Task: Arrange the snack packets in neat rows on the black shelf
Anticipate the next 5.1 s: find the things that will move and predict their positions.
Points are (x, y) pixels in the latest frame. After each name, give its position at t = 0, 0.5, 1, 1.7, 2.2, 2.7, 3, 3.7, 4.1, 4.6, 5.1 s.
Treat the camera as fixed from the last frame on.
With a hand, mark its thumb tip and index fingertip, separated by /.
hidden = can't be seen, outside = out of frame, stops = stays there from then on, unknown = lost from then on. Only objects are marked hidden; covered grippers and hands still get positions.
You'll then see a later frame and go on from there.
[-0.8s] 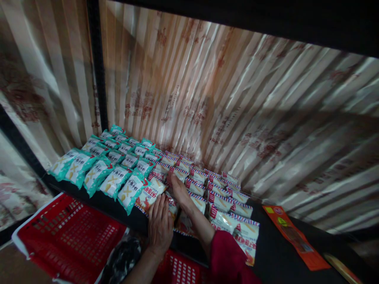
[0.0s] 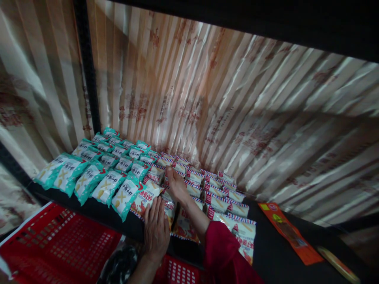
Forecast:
left hand: (164, 216)/(165, 201) (164, 216)/(165, 200) (164, 217)/(165, 201) (166, 219)/(169, 205) (168, 220)/(175, 214) (167, 220)/(174, 214) (166, 220)/(174, 214) (167, 220)/(174, 214) (177, 232)/(185, 221) (198, 251)/(204, 233) (195, 248)/(199, 230)
right hand: (168, 168)/(164, 166) (165, 163)/(164, 164) (187, 191)/(183, 181) (172, 216)/(171, 204) (185, 187)/(184, 179) (176, 183)/(175, 177) (187, 176)/(185, 172) (179, 167)/(179, 164) (204, 212)/(205, 196) (198, 252)/(198, 233) (195, 252)/(197, 232)

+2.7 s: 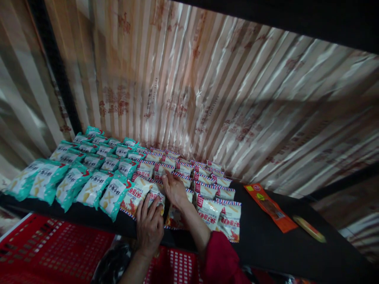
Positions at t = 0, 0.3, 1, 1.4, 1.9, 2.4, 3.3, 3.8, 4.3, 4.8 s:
white and red shrimp snack packet: (178, 213) (178, 213) (178, 213) (178, 213) (181, 209) (179, 206) (181, 204) stops
left hand: (158, 213)/(165, 207) (157, 214)/(165, 207) (158, 213)/(165, 207) (168, 224)/(175, 212) (189, 238)/(193, 220) (186, 235)/(189, 218) (183, 229)/(186, 211) (181, 226)/(182, 210) stops
right hand: (165, 176)/(164, 170) (175, 168)/(174, 165) (168, 161)/(168, 157) (192, 201)/(193, 185) (189, 238)/(189, 221) (186, 239)/(188, 220) (185, 234)/(185, 217) (183, 235)/(182, 217) (181, 221)/(184, 205) (201, 238)/(203, 219)

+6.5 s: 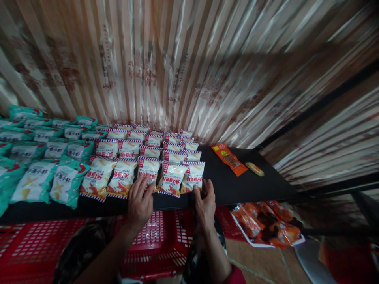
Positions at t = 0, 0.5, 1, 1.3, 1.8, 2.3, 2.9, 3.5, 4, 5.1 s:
left hand: (148, 194)/(156, 183) (149, 194)/(157, 183) (158, 190)/(163, 177) (157, 188)/(160, 174) (159, 184)/(160, 170) (158, 183)/(160, 169) (156, 181)/(159, 169) (157, 181)/(158, 169) stops
right hand: (197, 186)/(208, 180) (194, 188)/(204, 181) (184, 182)/(190, 169) (182, 181)/(188, 168) (169, 151)/(161, 146) (155, 147)/(152, 148) (153, 145)/(153, 147) (155, 136)/(155, 136) (154, 134)/(153, 135) (158, 130)/(157, 132)

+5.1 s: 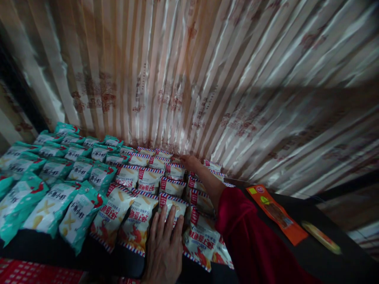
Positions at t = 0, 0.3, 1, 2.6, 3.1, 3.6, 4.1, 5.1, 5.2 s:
left hand: (181, 235)/(183, 217) (182, 235)/(183, 216) (181, 236)/(184, 217) (181, 237)/(185, 218) (186, 253)/(198, 237) (182, 255)/(196, 236) (183, 256)/(198, 239) (190, 275)/(209, 259) (190, 275)/(209, 258)

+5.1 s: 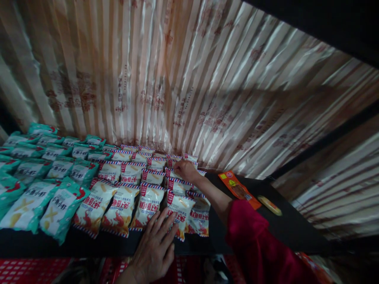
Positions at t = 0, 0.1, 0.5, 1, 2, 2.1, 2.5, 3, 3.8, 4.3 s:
left hand: (166, 241)/(180, 226) (166, 242)/(180, 226) (169, 241)/(180, 226) (167, 240)/(180, 225) (180, 215)/(191, 202) (189, 209)/(198, 196) (174, 177)/(176, 170) (161, 166)/(161, 159) (203, 188)/(201, 179) (191, 173)/(190, 167)
right hand: (177, 170)/(175, 170) (178, 170)/(176, 169) (180, 183)/(178, 183) (179, 179)/(177, 175) (221, 188)/(211, 180) (225, 188)/(215, 180) (214, 193)/(205, 183) (224, 182)/(215, 174) (218, 175)/(205, 171) (214, 169)/(202, 166)

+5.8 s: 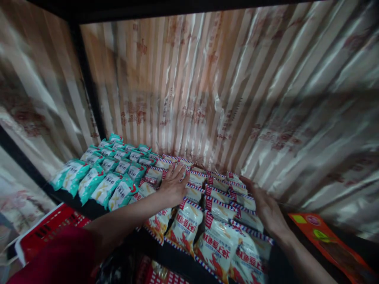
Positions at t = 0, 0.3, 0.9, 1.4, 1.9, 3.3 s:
left hand: (188, 189)/(189, 176) (157, 199)/(160, 184) (128, 193)/(129, 177) (131, 193)/(128, 176) (127, 192)/(126, 177) (134, 166)/(137, 160)

